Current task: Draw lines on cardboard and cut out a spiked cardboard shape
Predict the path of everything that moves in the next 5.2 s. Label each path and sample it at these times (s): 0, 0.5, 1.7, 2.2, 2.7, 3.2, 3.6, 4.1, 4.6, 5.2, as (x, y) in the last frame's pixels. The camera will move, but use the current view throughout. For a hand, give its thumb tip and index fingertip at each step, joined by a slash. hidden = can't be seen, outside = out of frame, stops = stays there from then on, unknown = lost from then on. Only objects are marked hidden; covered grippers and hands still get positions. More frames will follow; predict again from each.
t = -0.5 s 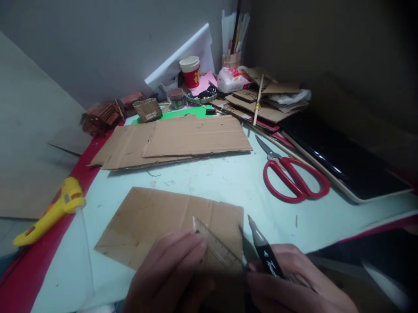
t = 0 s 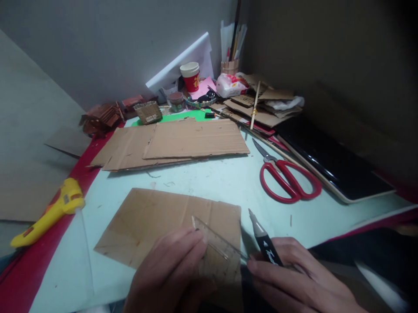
black marker with orange end: hidden (271, 248) (344, 274) (256, 209) (248, 210) (255, 214) (286, 237) (333, 265) (361, 288) (300, 240)
clear plastic set square: (217, 252) (218, 252) (219, 249) (205, 233) (204, 232) (205, 236) (211, 241) (214, 252) (214, 251) (212, 244)
left hand: (201, 273)/(206, 246) (207, 275)/(209, 243) (207, 278)/(207, 244) (205, 273)/(206, 240) (207, 276)/(210, 242) (204, 274)/(208, 243) (203, 272)/(208, 244) (197, 270)/(207, 244) (195, 263)/(209, 245) (200, 269)/(207, 242)

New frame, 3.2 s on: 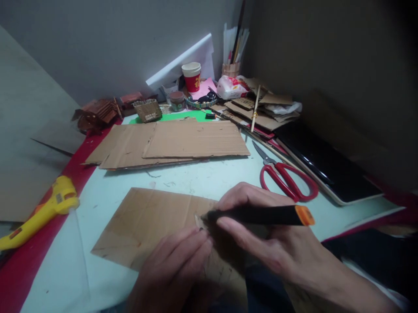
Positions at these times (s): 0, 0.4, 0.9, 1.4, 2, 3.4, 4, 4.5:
black marker with orange end: (260, 216) (289, 238) (335, 265) (360, 286) (304, 241) (370, 287) (270, 246) (286, 248)
clear plastic set square: (206, 237) (212, 242) (216, 253) (216, 252) (214, 245) (217, 252) (222, 262) (234, 270)
marked rectangular cardboard sheet: (168, 232) (168, 232) (168, 232) (168, 232) (168, 232) (168, 232) (168, 232) (177, 237)
left hand: (206, 275)/(210, 244) (204, 273)/(210, 245) (198, 271)/(209, 245) (196, 264)/(211, 246) (202, 270)/(209, 243) (201, 270)/(210, 244) (204, 279)/(212, 252) (164, 286)/(180, 268)
right hand: (220, 219)/(222, 219) (241, 236)/(241, 236) (267, 248)/(271, 254) (281, 269)/(286, 270) (249, 238)/(249, 230) (285, 258)/(289, 259) (283, 290)/(254, 272) (287, 279)/(271, 282)

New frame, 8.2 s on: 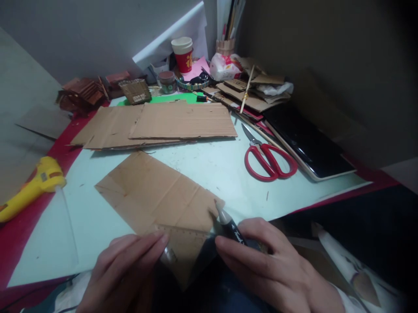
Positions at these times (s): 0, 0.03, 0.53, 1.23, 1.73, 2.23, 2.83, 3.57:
black marker with orange end: (234, 234) (233, 234) (237, 232) (240, 224) (198, 204) (197, 208) (242, 226) (298, 231)
left hand: (142, 258)/(166, 243) (143, 259)/(166, 244) (143, 262)/(168, 241) (149, 262)/(168, 241) (149, 265)/(168, 245) (151, 263)/(169, 244) (145, 261)/(167, 242) (145, 257)/(165, 241)
right hand: (209, 263)/(203, 234) (208, 264)/(203, 232) (251, 262)/(220, 258) (208, 223)/(193, 220) (163, 220)/(157, 212) (159, 225)/(156, 219) (194, 236)/(188, 229) (236, 239)/(230, 230)

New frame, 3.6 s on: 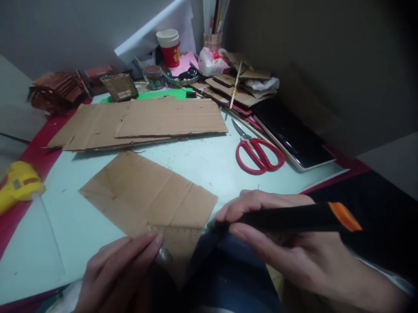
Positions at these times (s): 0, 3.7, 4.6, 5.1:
black marker with orange end: (287, 219) (244, 94) (191, 73) (192, 83)
right hand: (231, 233)/(224, 224) (250, 119)/(218, 138) (189, 105)/(186, 98) (191, 110)/(186, 102)

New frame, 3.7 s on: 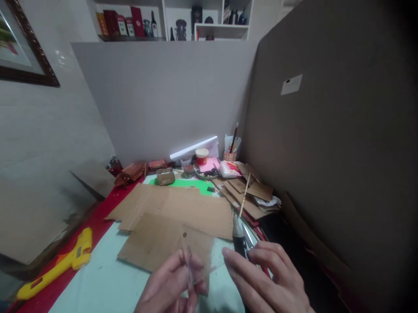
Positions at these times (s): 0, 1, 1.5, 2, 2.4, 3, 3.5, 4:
black marker with orange end: (240, 245) (214, 176) (214, 179) (214, 192) (244, 207) (256, 214) (273, 225) (277, 237)
clear plastic set square: hidden hidden hidden (184, 250) (202, 213) hidden hidden hidden
small black marker cap: (210, 190) hidden hidden (207, 184) (230, 197) (234, 200) (209, 212) (205, 214)
right hand: (241, 275)/(223, 273) (209, 197)/(208, 191) (210, 198)/(207, 191) (209, 192)/(206, 186) (232, 201)/(228, 194) (236, 204)/(233, 196) (266, 220)/(247, 203) (275, 228)/(258, 230)

